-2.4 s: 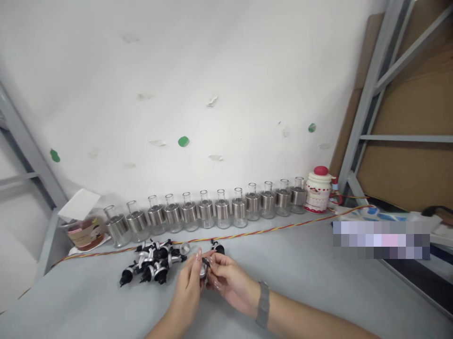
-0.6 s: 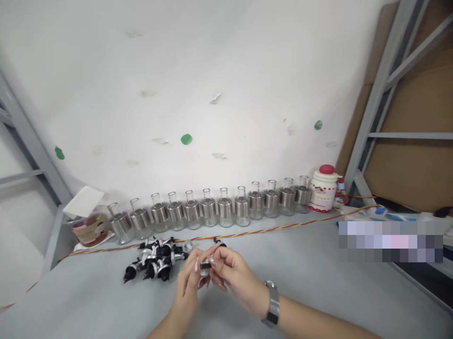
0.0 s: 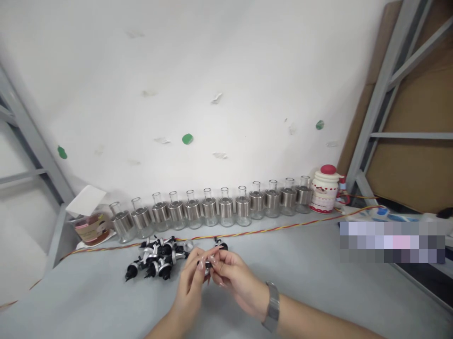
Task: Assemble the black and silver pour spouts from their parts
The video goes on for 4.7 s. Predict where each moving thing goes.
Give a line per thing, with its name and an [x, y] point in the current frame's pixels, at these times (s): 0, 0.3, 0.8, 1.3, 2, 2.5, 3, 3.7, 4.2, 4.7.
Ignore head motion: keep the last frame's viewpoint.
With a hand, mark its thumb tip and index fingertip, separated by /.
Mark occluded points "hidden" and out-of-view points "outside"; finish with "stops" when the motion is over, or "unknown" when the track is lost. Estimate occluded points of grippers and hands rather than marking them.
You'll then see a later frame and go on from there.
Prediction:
left hand: [205, 259]/[219, 248] [204, 256]/[218, 250] [206, 256]/[215, 256] [210, 257]/[214, 266] [211, 256]/[216, 258] [210, 257]/[215, 262] [208, 254]/[216, 263] [215, 254]/[216, 270] [208, 253]/[210, 273] unknown

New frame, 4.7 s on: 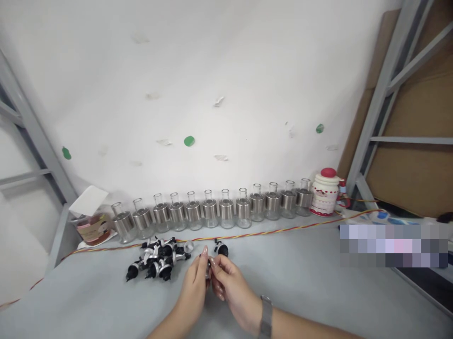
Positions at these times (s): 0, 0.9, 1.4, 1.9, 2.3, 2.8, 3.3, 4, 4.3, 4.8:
black and silver pour spout: [209, 269] [210, 288] [211, 260] [205, 250] [204, 250] [204, 250] [206, 251] [206, 254] stops
right hand: [213, 258]/[214, 272] [213, 265]/[212, 261] [220, 245]/[220, 247] [219, 244]/[223, 247] [217, 247]/[218, 256] [218, 248]/[217, 255] [219, 248]/[218, 257] [218, 248]/[218, 260] [218, 248]/[218, 259] [216, 251]/[218, 263]

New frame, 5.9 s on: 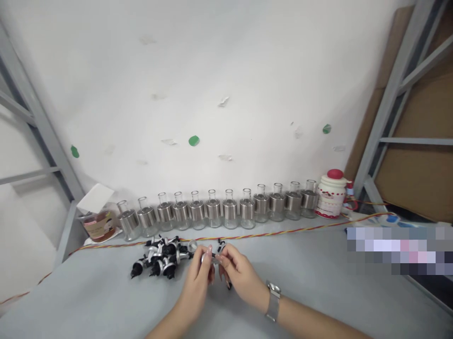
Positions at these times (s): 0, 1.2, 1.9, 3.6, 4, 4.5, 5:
black and silver pour spout: [209, 258] [205, 265] [205, 264] [198, 258] [198, 260] [200, 262] [209, 263]
small black spout cap: [229, 286] [229, 286] [229, 286] [229, 286] [223, 270] [217, 254] [216, 258]
left hand: [210, 251]/[214, 258] [206, 258]/[211, 268] [208, 257]/[212, 269] [201, 241]/[200, 255] [201, 245]/[200, 256] [201, 242]/[204, 260] [208, 245]/[211, 257]
right hand: [219, 255]/[223, 266] [221, 271]/[218, 280] [220, 265]/[222, 275] [229, 306]/[227, 278] [221, 276]/[223, 273] [217, 252]/[218, 251] [219, 261]/[222, 254]

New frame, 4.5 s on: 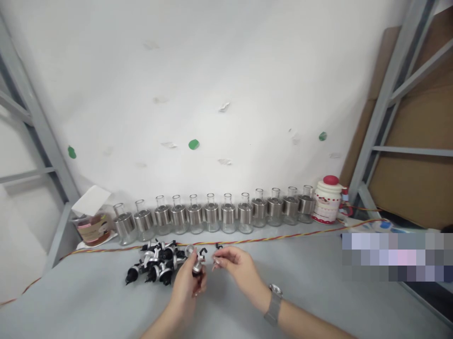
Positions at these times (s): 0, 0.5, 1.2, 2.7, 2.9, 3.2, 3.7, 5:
black and silver pour spout: [197, 267] [207, 269] [210, 273] [212, 267] [228, 248] [246, 247] [260, 246] [260, 246]
round silver spout collar: [191, 251] [191, 251] [191, 251] [191, 251] hidden hidden hidden [198, 259]
left hand: [199, 246]/[202, 266] [206, 250]/[209, 262] [211, 257]/[212, 261] [200, 245]/[219, 258] [200, 244]/[209, 247] [194, 243]/[198, 243] [192, 258]/[190, 240] [197, 262]/[198, 247]
right hand: [215, 257]/[216, 256] [217, 266]/[220, 259] [211, 281]/[205, 256] [219, 253]/[213, 251] [235, 231]/[230, 234] [241, 229]/[237, 229] [225, 259]/[225, 248] [237, 251]/[226, 240]

